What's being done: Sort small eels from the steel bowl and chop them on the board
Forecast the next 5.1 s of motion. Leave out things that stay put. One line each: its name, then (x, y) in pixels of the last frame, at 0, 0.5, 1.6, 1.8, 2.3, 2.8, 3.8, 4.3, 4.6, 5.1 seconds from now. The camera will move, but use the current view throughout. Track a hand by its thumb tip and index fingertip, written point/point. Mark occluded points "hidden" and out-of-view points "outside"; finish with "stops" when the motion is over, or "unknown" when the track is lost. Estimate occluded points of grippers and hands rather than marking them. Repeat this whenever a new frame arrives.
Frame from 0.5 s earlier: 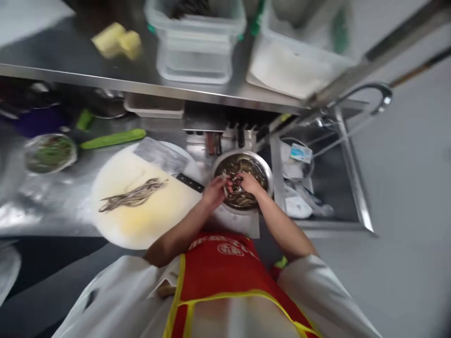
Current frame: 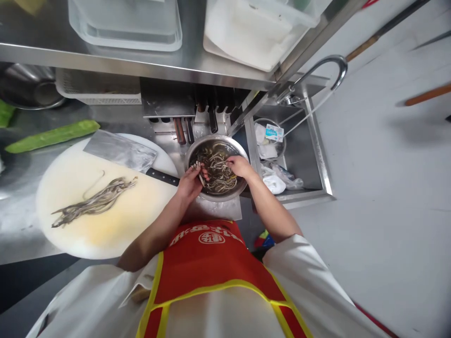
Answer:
bunch of small eels: (199, 173) (201, 174) (212, 172) (201, 167) (202, 166) (203, 171) (208, 172) (209, 174) (203, 169) (201, 166)
small eel: hidden (228, 153) (218, 182) (212, 182) hidden hidden hidden hidden hidden hidden
small eel: hidden hidden hidden hidden hidden (223, 141) (215, 174) (220, 180) (213, 188) hidden
left hand: (202, 165)/(203, 165) (202, 165)/(204, 165) (213, 158)/(213, 159) (202, 148)/(201, 148) (208, 161)/(208, 160) (207, 162)/(207, 162) (202, 164)/(209, 163) (210, 165)/(209, 164) (205, 157)/(203, 155) (204, 159)/(203, 157)
right hand: (225, 164)/(226, 166) (232, 149)/(234, 152) (218, 186)/(217, 188) (218, 193)/(214, 187) (225, 163)/(226, 163) (231, 141)/(235, 140) (220, 173)/(223, 173) (219, 188)/(222, 187) (217, 196)/(219, 191) (219, 167)/(220, 164)

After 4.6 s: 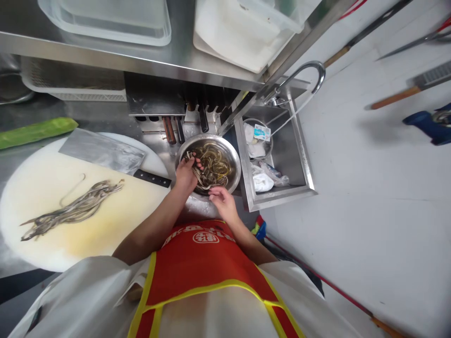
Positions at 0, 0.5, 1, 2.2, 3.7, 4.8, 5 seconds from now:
small eel: hidden hidden hidden (223, 150) (208, 179) hidden hidden
right hand: (210, 196)/(211, 191) (211, 167)/(211, 164) (216, 160)/(217, 159) (228, 151)/(227, 152) (214, 185)/(208, 184) (220, 160)/(214, 153) (217, 159)/(214, 160)

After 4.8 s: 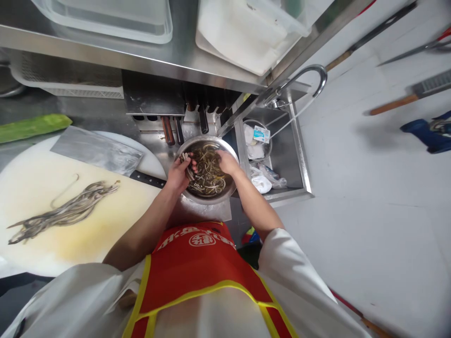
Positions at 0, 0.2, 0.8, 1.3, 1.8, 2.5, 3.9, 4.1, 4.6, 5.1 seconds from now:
bunch of small eels: (189, 168) (189, 167) (190, 167) (189, 167) (191, 168) (193, 169) (189, 168) (192, 170) (202, 178) (194, 176)
small eel: hidden hidden hidden (214, 158) (223, 149) (193, 183) hidden hidden hidden hidden
small eel: hidden hidden hidden hidden hidden hidden (214, 156) (222, 149) (215, 161) (223, 156)
left hand: (193, 156)/(192, 155) (192, 157)/(192, 155) (193, 156)/(192, 155) (193, 156)/(193, 155) (195, 157)/(195, 157) (197, 158)/(197, 159) (194, 154)/(193, 155) (194, 156)/(195, 157) (201, 165)/(202, 166) (197, 162)/(196, 162)
right hand: (219, 161)/(213, 154) (216, 161)/(213, 161) (221, 160)/(214, 158) (218, 158)/(219, 158) (223, 149)/(221, 147) (194, 194)/(189, 180) (219, 154)/(217, 152) (228, 147)/(226, 145) (223, 159)/(223, 155) (229, 158)/(228, 155)

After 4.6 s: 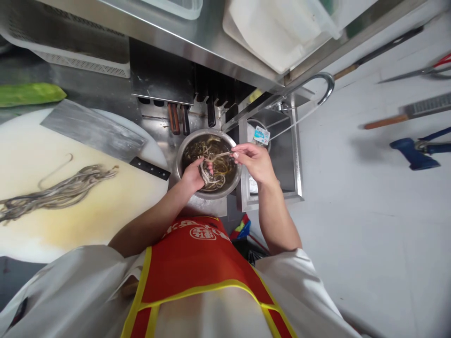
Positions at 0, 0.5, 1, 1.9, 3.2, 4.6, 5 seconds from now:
bunch of small eels: (205, 172) (198, 169) (192, 143) (191, 141) (195, 161) (196, 158) (192, 161)
small eel: hidden hidden hidden hidden (217, 146) (200, 177) hidden
left hand: (205, 158)/(206, 159) (202, 155)/(201, 155) (192, 121)/(199, 121) (191, 121)/(196, 120) (196, 148)/(199, 147) (201, 144)/(199, 141) (196, 148)/(196, 145)
right hand: (232, 153)/(232, 150) (235, 154)/(233, 151) (212, 185)/(207, 185) (209, 161)/(206, 156) (221, 147)/(222, 147) (203, 188)/(201, 182) (220, 163)/(213, 159)

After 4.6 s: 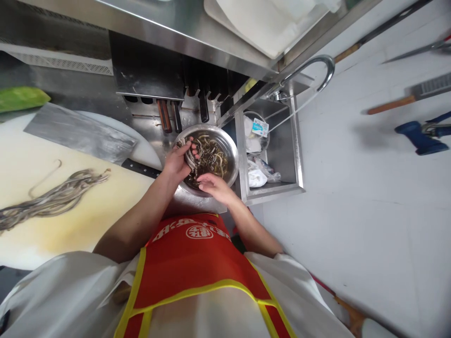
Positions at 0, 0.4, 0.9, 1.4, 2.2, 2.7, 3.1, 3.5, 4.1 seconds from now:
bunch of small eels: (190, 157) (186, 160) (188, 161) (198, 166) (193, 164) stops
small eel: hidden hidden (219, 148) (206, 156) hidden hidden hidden hidden hidden
small eel: hidden hidden hidden hidden hidden (209, 145) (202, 154) (196, 175) hidden
left hand: (193, 142)/(192, 139) (189, 146)/(189, 143) (192, 150)/(192, 146) (197, 152)/(200, 152) (199, 153)/(196, 149) (199, 153)/(196, 150) (192, 147)/(195, 150) (199, 152)/(197, 150) (199, 151)/(196, 148)
right hand: (199, 186)/(197, 181) (216, 160)/(209, 156) (221, 145)/(224, 149) (206, 158)/(203, 156) (212, 158)/(207, 155) (210, 143)/(211, 147) (204, 153)/(201, 154) (197, 187)/(191, 173) (213, 151)/(207, 147)

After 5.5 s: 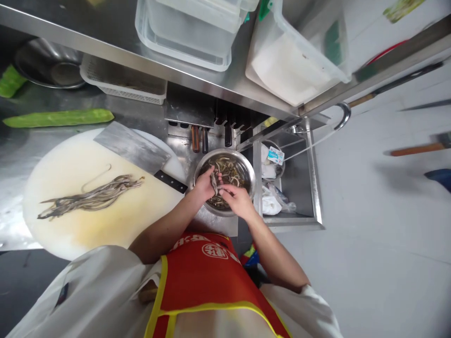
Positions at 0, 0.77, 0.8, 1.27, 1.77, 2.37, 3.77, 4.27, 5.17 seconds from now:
small eel: hidden hidden hidden (229, 165) (230, 186) hidden hidden hidden hidden
small eel: hidden hidden hidden hidden hidden hidden (234, 167) (221, 195) hidden
right hand: (220, 191)/(215, 189) (220, 169)/(219, 170) (220, 169)/(219, 170) (234, 159)/(235, 161) (234, 189)/(231, 186) (233, 191)/(229, 188) (242, 164)/(241, 168) (228, 201)/(224, 199) (235, 189)/(233, 190)

